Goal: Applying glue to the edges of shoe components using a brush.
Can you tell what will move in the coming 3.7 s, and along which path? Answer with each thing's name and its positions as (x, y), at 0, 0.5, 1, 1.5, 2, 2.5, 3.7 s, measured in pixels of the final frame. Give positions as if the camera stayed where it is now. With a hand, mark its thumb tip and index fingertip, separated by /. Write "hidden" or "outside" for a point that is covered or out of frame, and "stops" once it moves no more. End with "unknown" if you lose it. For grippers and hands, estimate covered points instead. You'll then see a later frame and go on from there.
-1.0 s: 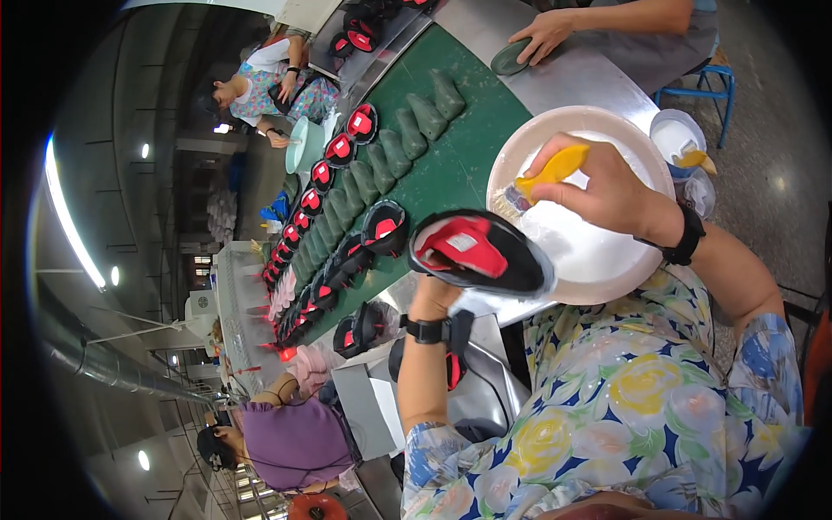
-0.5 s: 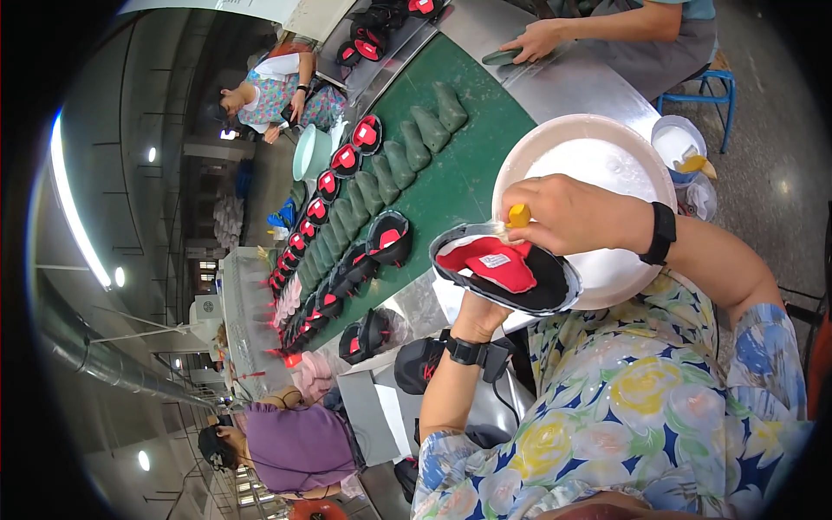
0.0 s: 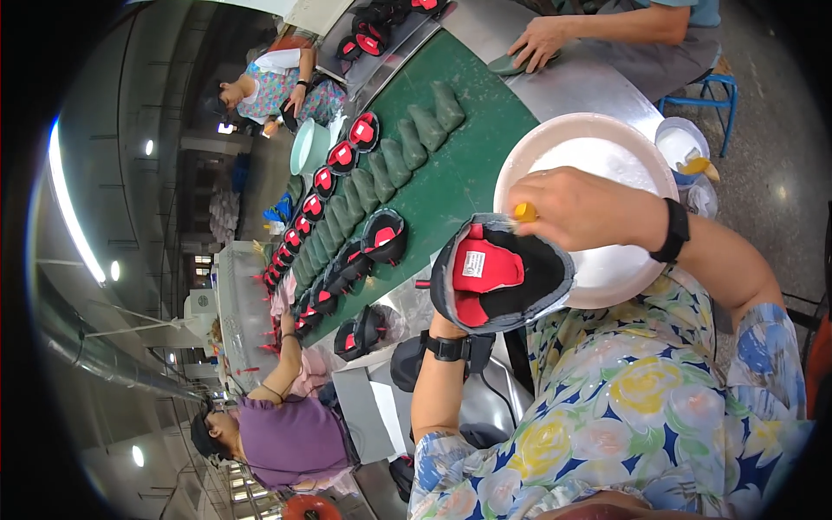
yellow-handled glue brush: (523, 214) (528, 229) (567, 216) (583, 200) (589, 187) (527, 160) (525, 255)
black shoe upper with red lining: (499, 273) (453, 240) (408, 221) (395, 225) stops
black shoe upper with red lining: (408, 364) (408, 364) (408, 364) (425, 360) (417, 330) (484, 248) (520, 295)
left hand: (466, 266)/(473, 236) (456, 247)/(431, 224) (408, 242)/(395, 234) (445, 367)/(441, 347) (392, 317)/(385, 296) (451, 229)/(442, 196) (503, 264)/(521, 235)
right hand: (527, 234)/(525, 216) (528, 238)/(528, 221) (568, 226)/(568, 215) (578, 204)/(579, 196) (584, 205)/(586, 193) (526, 184)/(531, 166) (524, 273)/(517, 258)

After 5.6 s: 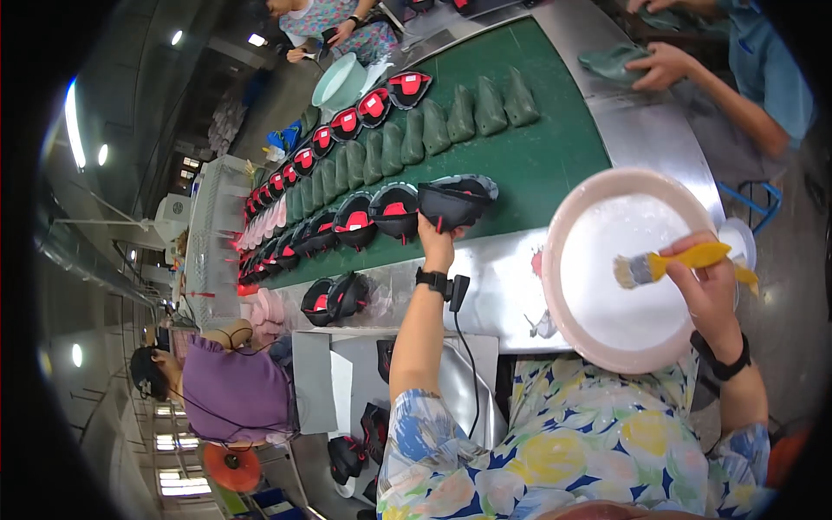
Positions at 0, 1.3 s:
yellow-handled glue brush: (670, 263) (643, 251)
black shoe upper with red lining: (455, 204) (433, 195)
black shoe upper with red lining: (387, 360) (417, 324)
left hand: (445, 216)/(433, 200) (398, 325)/(386, 296)
right hand: (670, 268)/(672, 254) (636, 265)/(643, 255)

